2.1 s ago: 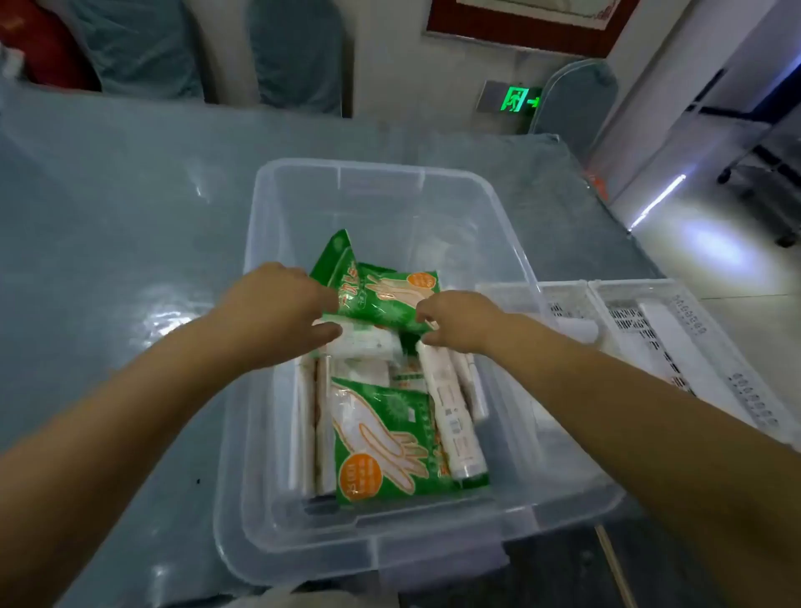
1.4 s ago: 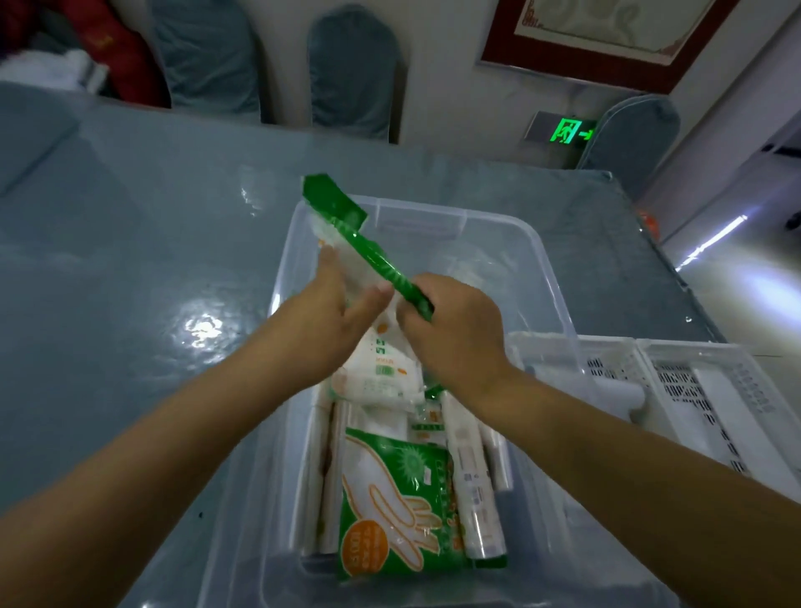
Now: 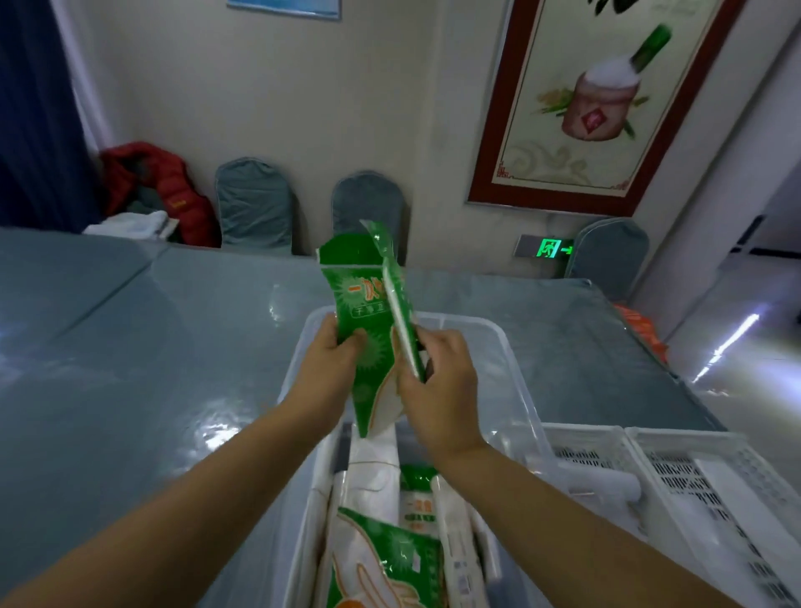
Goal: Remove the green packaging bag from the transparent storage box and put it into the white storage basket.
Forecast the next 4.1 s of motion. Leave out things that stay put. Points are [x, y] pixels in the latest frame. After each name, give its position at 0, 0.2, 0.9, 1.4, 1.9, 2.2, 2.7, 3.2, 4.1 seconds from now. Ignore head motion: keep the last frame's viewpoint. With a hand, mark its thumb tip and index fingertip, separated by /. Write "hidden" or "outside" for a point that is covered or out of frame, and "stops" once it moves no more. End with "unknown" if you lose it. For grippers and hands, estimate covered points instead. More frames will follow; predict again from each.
green glove packet: [363, 328] [349, 300] [291, 342] [315, 330] [341, 317] [350, 310] [447, 254] [618, 321] [633, 380]
green glove packet: [398, 313] [405, 315] [331, 341] [335, 341] [350, 305] [358, 301] [470, 245] [632, 313] hidden
green glove packet: [386, 564] [386, 564] [379, 589] [387, 486] [388, 348] [409, 361] [553, 303] [715, 360] [710, 395]
left hand: [360, 331]/[368, 317] [385, 323]/[390, 317] [320, 334]/[312, 320] [327, 337]/[320, 323] [358, 325]/[370, 328] [375, 311]/[405, 326] [499, 296]/[485, 278] [655, 352]/[640, 347] [597, 496]/[588, 465]
right hand: [401, 362]/[404, 326] [380, 383]/[387, 339] [387, 551]/[370, 505] [409, 438]/[405, 431] [400, 387]/[392, 395] [396, 413]/[391, 419] [551, 315]/[565, 288] [678, 370]/[662, 371] [691, 402]/[687, 394]

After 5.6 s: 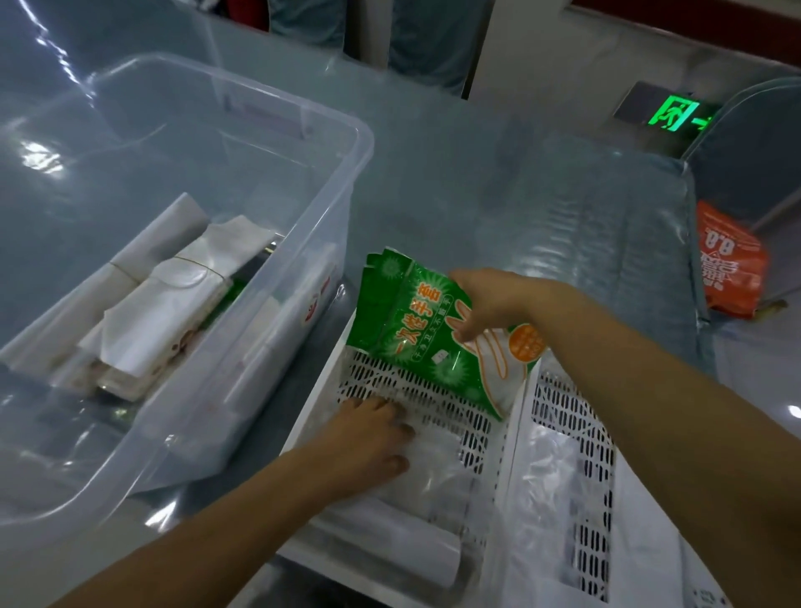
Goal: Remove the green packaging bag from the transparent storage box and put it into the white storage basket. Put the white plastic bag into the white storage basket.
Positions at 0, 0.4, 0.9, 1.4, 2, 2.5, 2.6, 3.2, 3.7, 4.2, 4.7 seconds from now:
green glove packet: [394, 263] [439, 276] [437, 273] [445, 295] [445, 316] [443, 298] stops
green glove packet: hidden [440, 295] [436, 300] [450, 334] [447, 359] [450, 337] [451, 324] [445, 321] stops
green glove packet: [444, 336] [432, 339] [434, 359] [437, 376] [435, 387] [436, 376] [435, 372] [436, 379] [433, 377] [426, 391] [426, 391]
crumpled translucent plastic: [419, 470] [423, 470] [406, 463] [406, 463] [406, 463] [406, 463] [406, 463] [406, 463] [406, 463] [391, 482] [395, 449]
left hand: [403, 459]/[408, 430] [427, 444]/[424, 409] [403, 372]/[428, 316] [419, 368]/[424, 328] [420, 373]/[420, 357] [414, 356]/[432, 323] [429, 353]/[445, 295] [423, 367]/[436, 287] [404, 450]/[408, 406] [367, 462]/[365, 462] [384, 422]/[390, 352]
right hand: [452, 339]/[444, 285] [434, 369]/[439, 301] [486, 294]/[488, 274] [487, 302]/[465, 298] [472, 328]/[454, 321] [474, 318]/[459, 312] [481, 301]/[470, 278] [485, 334]/[494, 307] [465, 392]/[466, 371] [402, 508]/[405, 443] [429, 438]/[450, 446]

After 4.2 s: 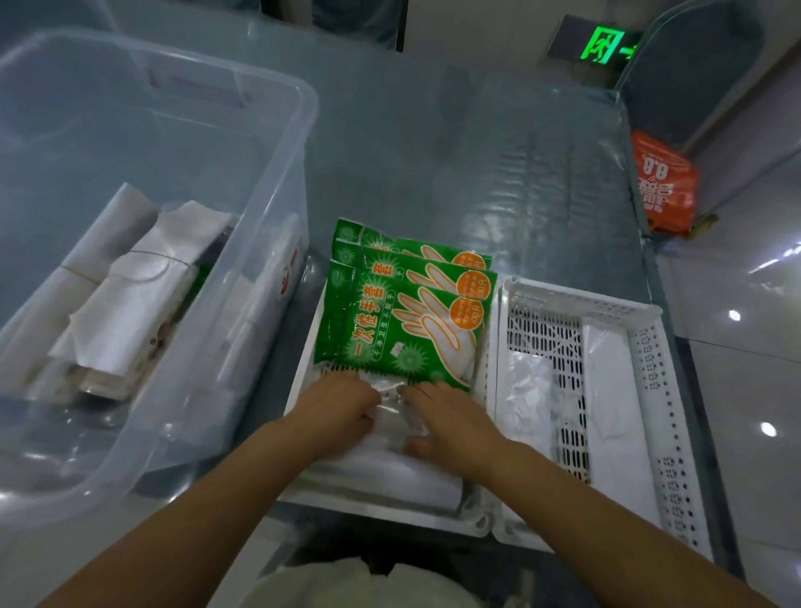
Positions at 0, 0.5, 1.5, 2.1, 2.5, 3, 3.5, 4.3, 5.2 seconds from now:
crumpled translucent plastic: [390, 420] [390, 384] [386, 255] [425, 293] [432, 309] [403, 279] [419, 267] [409, 279] [405, 290]
left hand: [365, 410]/[363, 411] [375, 367]/[369, 302] [358, 401]/[370, 390] [382, 261]/[386, 258] [432, 321]/[420, 315] [377, 274]/[368, 244] [396, 303]/[416, 266] [388, 339]/[391, 278] [379, 338]/[378, 279]
right hand: [404, 443]/[398, 387] [418, 376]/[438, 379] [464, 276]/[458, 284] [424, 364]/[446, 322] [443, 335]/[462, 294] [420, 305]/[438, 292] [424, 296]/[435, 255] [423, 320]/[432, 282] [412, 336]/[425, 287]

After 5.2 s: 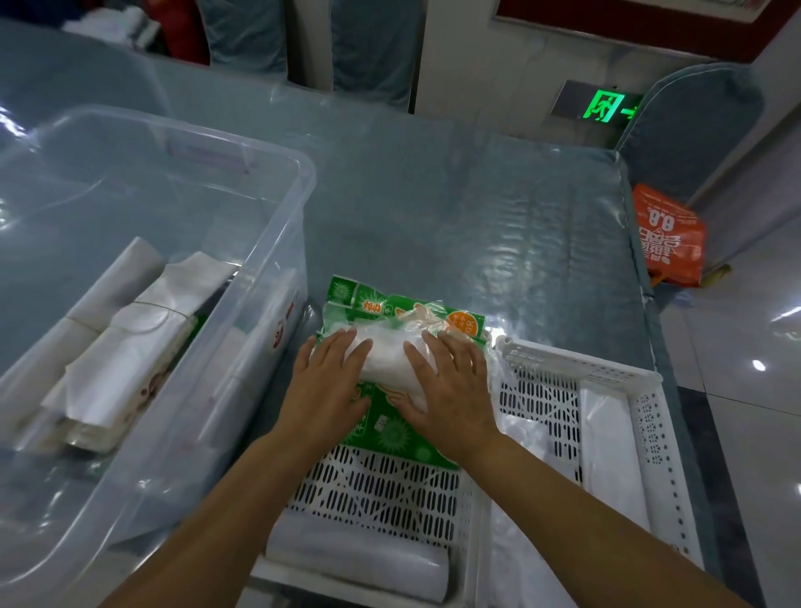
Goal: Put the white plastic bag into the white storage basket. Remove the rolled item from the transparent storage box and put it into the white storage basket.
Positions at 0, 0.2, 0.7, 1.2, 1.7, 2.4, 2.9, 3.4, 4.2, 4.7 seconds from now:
crumpled translucent plastic: [393, 351] [394, 349] [382, 376] stops
white roll with printed wrapper: hidden hidden hidden [110, 401] [120, 402] outside outside outside outside [36, 441]
white roll with printed wrapper: hidden hidden hidden [29, 391] [29, 391] [29, 391] [29, 391] [39, 377] outside [309, 396]
left hand: [365, 399]/[366, 339] [371, 397]/[370, 334] [223, 291]/[236, 248] outside outside outside outside outside outside [107, 390]/[41, 239]
right hand: [398, 399]/[413, 349] [398, 395]/[414, 350] [314, 268]/[308, 240] [110, 317]/[109, 314] [133, 410]/[127, 411] [4, 340]/[11, 312] [69, 394]/[72, 387] [21, 421]/[9, 425] outside [246, 321]/[294, 265]

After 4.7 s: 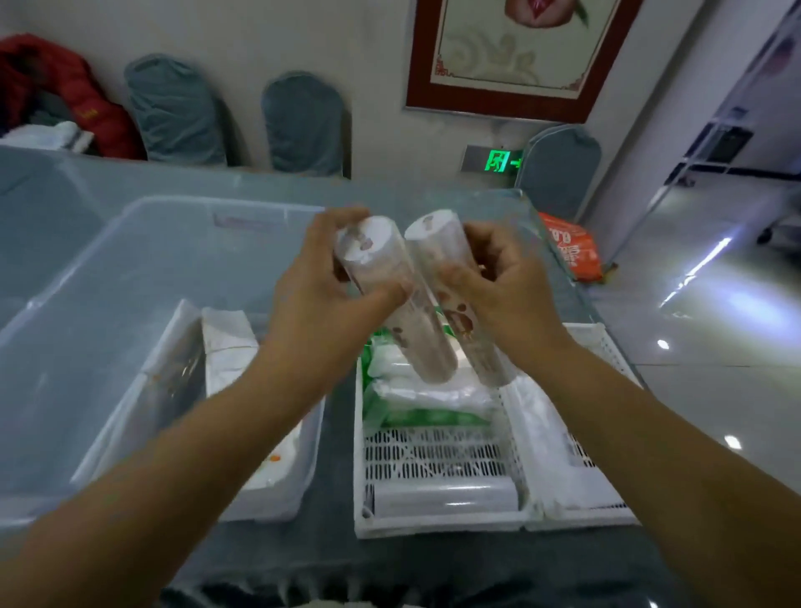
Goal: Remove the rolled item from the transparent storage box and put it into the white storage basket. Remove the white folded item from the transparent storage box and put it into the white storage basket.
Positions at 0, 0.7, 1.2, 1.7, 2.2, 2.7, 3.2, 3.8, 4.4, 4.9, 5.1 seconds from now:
crumpled translucent plastic: [423, 382] [423, 382] [423, 382] [423, 382] [419, 366] [420, 368] [429, 377] [427, 384] [438, 388] stops
white roll with printed wrapper: [398, 298] [441, 452] [405, 462] [420, 455] [444, 454] stops
white roll with printed wrapper: [461, 298] [451, 383] [444, 424] stops
rubber-banded bundle of folded white bags: [232, 357] [232, 357] [232, 357] [232, 357] [232, 357] [232, 357] [232, 357] [232, 357] [232, 357] [232, 357] [236, 376]
left hand: [407, 282]/[373, 221] [399, 445]/[372, 430] [374, 473]/[366, 451] [388, 461]/[394, 443] [410, 418]/[410, 386] [391, 364]/[378, 339] [400, 367]/[383, 329] [416, 380]/[411, 345] [259, 308]/[264, 286] [81, 338]/[100, 313] [77, 332]/[96, 312]
right hand: [437, 257]/[446, 232] [449, 401]/[448, 362] [400, 447]/[398, 409] [431, 450]/[430, 450] [436, 408]/[433, 368] [446, 347]/[446, 354] [446, 366]/[454, 363] [445, 364]/[440, 346] [334, 267]/[323, 266] [190, 335]/[194, 328] [180, 369]/[208, 338]

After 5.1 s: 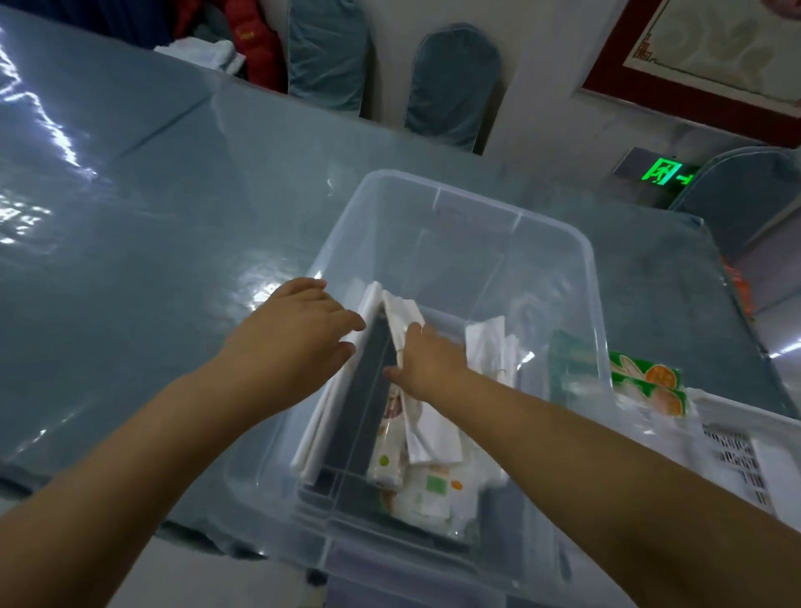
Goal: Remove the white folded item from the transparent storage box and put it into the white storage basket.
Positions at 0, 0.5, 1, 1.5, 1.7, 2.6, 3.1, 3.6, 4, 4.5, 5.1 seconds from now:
rubber-banded bundle of folded white bags: [419, 382] [446, 365] [418, 222] [383, 180] [383, 179] [563, 174] outside outside outside outside outside
rubber-banded bundle of folded white bags: [338, 382] [338, 382] [338, 382] [338, 382] [345, 392] [678, 252] outside outside outside outside outside
flat folded white plastic bag: [791, 484] [791, 484] [791, 484] [791, 484] [791, 484] [791, 484] [791, 484] [791, 484] [791, 484] outside [779, 489]
left hand: [357, 337]/[369, 316] [365, 344]/[379, 331] [416, 244]/[415, 228] [379, 198]/[378, 178] [379, 196]/[378, 177] [566, 155]/[567, 130] outside outside outside outside outside
right hand: [382, 368]/[406, 338] [456, 338]/[449, 338] [436, 249]/[444, 213] [327, 357]/[358, 352] [345, 371]/[376, 347] [691, 259]/[728, 230] outside outside outside outside outside

